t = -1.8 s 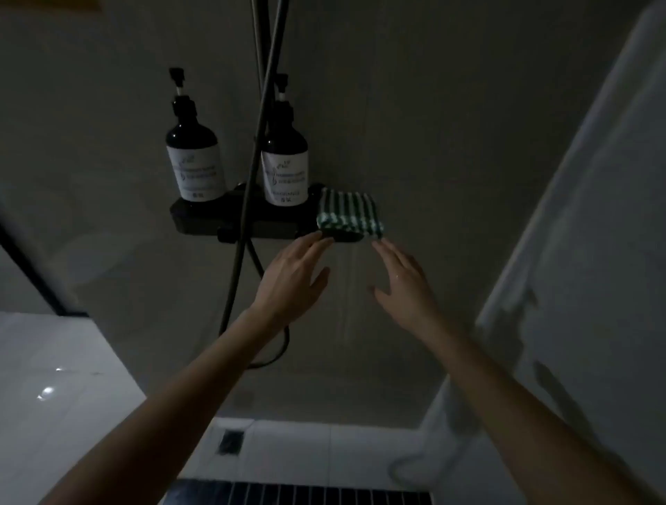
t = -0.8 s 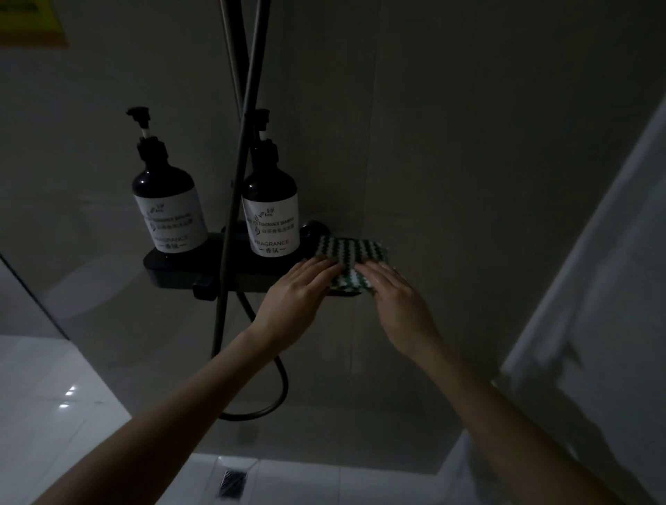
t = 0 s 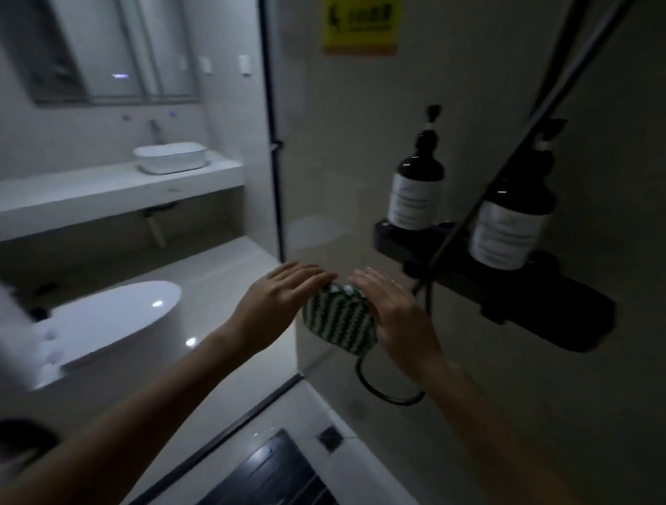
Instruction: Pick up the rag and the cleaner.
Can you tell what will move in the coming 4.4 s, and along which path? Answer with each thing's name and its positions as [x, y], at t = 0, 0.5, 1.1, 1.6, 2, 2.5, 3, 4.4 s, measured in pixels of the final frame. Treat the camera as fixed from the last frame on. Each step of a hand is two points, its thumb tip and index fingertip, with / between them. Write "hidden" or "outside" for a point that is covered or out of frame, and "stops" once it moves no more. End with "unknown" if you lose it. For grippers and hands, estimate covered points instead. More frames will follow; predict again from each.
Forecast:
green and white striped rag: [339, 318] [197, 294] [148, 239] [166, 191] [179, 180] [171, 154] [155, 147] [43, 153]
left hand: [312, 300]/[329, 275] [174, 292]/[184, 264] [140, 243]/[141, 227] [155, 201]/[159, 190] [170, 178]/[172, 181] [163, 152]/[166, 153] [149, 148]/[148, 148] [34, 156]/[34, 159]
right hand: [375, 304]/[353, 279] [215, 293]/[208, 263] [161, 235]/[157, 221] [177, 189]/[169, 183] [185, 181]/[181, 180] [181, 154]/[175, 153] [162, 149]/[156, 148] [52, 157]/[47, 158]

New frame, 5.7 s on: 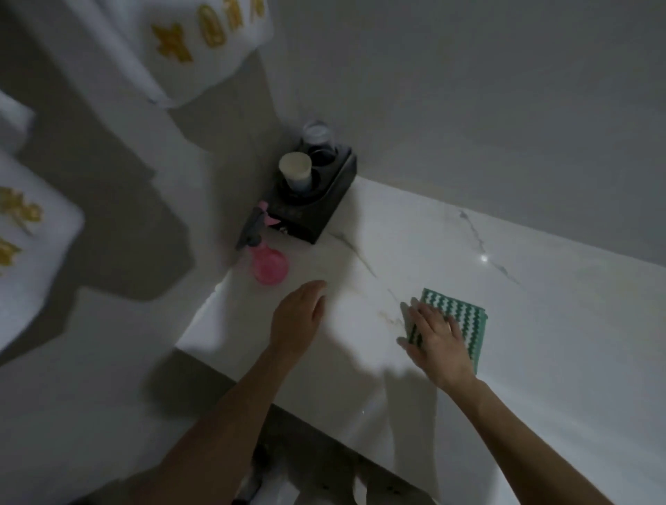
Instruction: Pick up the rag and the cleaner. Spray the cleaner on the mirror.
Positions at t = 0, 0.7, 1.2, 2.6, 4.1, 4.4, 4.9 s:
green and white striped rag: [451, 326] [443, 325] [443, 325] [451, 328] outside outside outside
pink spray bottle: [265, 251] [265, 251] [269, 252] [386, 311] outside outside outside
left hand: [324, 299]/[325, 289] [264, 272]/[229, 246] [272, 256]/[260, 241] [404, 328]/[383, 266] outside outside outside
right hand: [400, 350]/[410, 317] [320, 293]/[326, 254] [330, 285]/[338, 247] [420, 355]/[436, 316] outside outside outside

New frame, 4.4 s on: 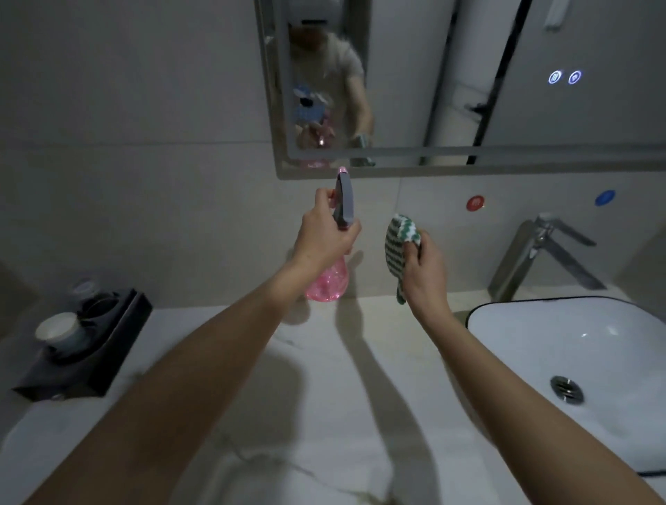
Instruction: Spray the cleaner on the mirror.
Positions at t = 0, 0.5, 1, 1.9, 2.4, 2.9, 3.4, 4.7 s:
green and white striped rag: [401, 252] [417, 216] [401, 194] [420, 76] [428, 55] [434, 53] [439, 17] outside
pink spray bottle: [332, 250] [336, 221] [331, 193] [330, 80] [327, 61] [332, 66] [340, 5] outside
left hand: [355, 220]/[340, 201] [354, 194]/[339, 178] [354, 167]/[342, 151] [363, 41]/[344, 17] [357, 18]/outside [366, 29]/outside outside outside
right hand: [411, 240]/[406, 230] [427, 206]/[420, 193] [416, 181]/[408, 172] [448, 50]/[440, 34] [458, 24]/[449, 11] [466, 24]/[460, 4] outside outside

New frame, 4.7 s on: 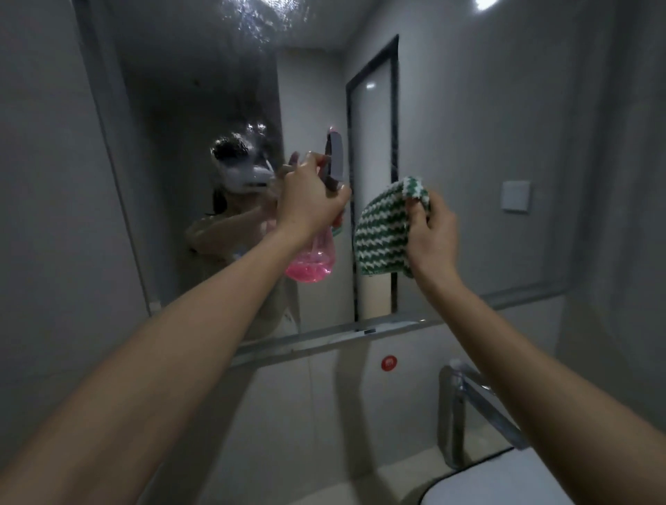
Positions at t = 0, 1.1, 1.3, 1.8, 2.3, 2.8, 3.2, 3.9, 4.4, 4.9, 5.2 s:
green and white striped rag: [387, 229] [405, 360] [417, 373] [492, 379] [589, 349] [562, 348] [549, 323] [534, 258] [535, 207] [554, 159] [561, 165]
pink spray bottle: [315, 224] [332, 412] [336, 418] [407, 410] [500, 387] [493, 387] [468, 350] [476, 252] [478, 205] [480, 142] [494, 137]
left hand: [346, 184]/[331, 167] [356, 371]/[346, 355] [363, 379]/[353, 361] [428, 372]/[417, 351] [512, 347]/[485, 327] [504, 348]/[491, 345] [479, 313]/[461, 298] [499, 215]/[482, 205] [506, 163]/[488, 155] [516, 98]/[501, 86] [525, 101]/[520, 92]
right hand: [416, 200]/[406, 192] [428, 330]/[417, 319] [440, 344]/[430, 329] [517, 352]/[503, 339] [605, 327]/[586, 320] [577, 324]/[559, 314] [565, 300]/[549, 294] [555, 234]/[541, 223] [561, 178]/[544, 171] [583, 119]/[567, 118] [589, 127]/[575, 128]

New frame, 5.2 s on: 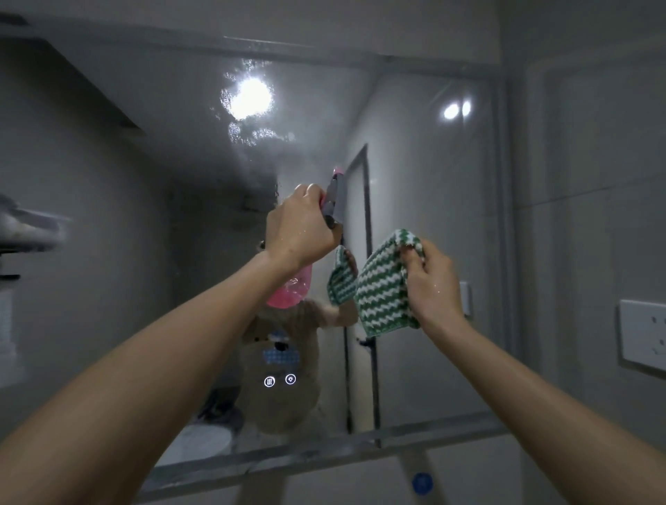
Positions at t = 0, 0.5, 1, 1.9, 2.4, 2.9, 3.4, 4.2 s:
green and white striped rag: [387, 284] [478, 319] [565, 320] [568, 316] [581, 391] [607, 462] outside outside
pink spray bottle: [301, 253] [364, 279] [448, 272] [458, 268] [475, 366] [491, 469] outside outside
left hand: [332, 217]/[322, 209] [394, 238]/[386, 220] [474, 227]/[460, 217] [488, 224]/[472, 221] [501, 318]/[482, 312] [512, 415]/[495, 408] [513, 485]/[499, 480] outside
right hand: [408, 243]/[396, 244] [503, 275]/[490, 273] [589, 281]/[573, 276] [591, 278]/[575, 273] [604, 345]/[582, 337] [628, 414]/[605, 405] [618, 473]/[598, 464] outside

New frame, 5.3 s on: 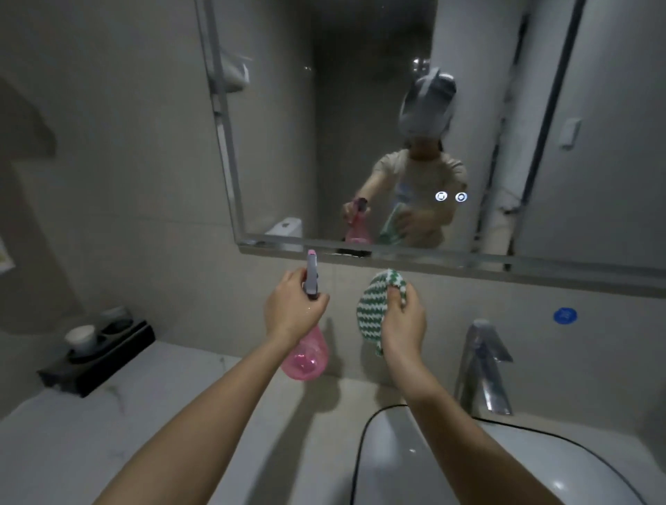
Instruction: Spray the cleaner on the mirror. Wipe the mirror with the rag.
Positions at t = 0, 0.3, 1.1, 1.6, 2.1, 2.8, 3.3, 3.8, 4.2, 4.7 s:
green and white striped rag: [378, 308] [316, 312] [301, 359] [276, 437] [240, 474] [250, 482] [242, 475] [248, 382] [265, 241] [254, 97]
pink spray bottle: [306, 331] [253, 319] [228, 368] [202, 423] [173, 433] [176, 430] [166, 430] [179, 371] [182, 283] [185, 191]
left hand: [323, 291]/[316, 281] [268, 284]/[266, 278] [245, 333]/[245, 323] [223, 393]/[226, 379] [196, 406]/[201, 390] [200, 401]/[206, 386] [190, 401]/[196, 387] [198, 345]/[204, 333] [192, 254]/[201, 246] [197, 161]/[201, 156]
right hand: [393, 286]/[385, 283] [336, 285]/[331, 288] [310, 333]/[307, 337] [281, 416]/[286, 412] [191, 490]/[226, 469] [215, 491]/[243, 483] [236, 480]/[237, 460] [252, 368]/[259, 360] [266, 226]/[273, 217] [255, 87]/[267, 71]

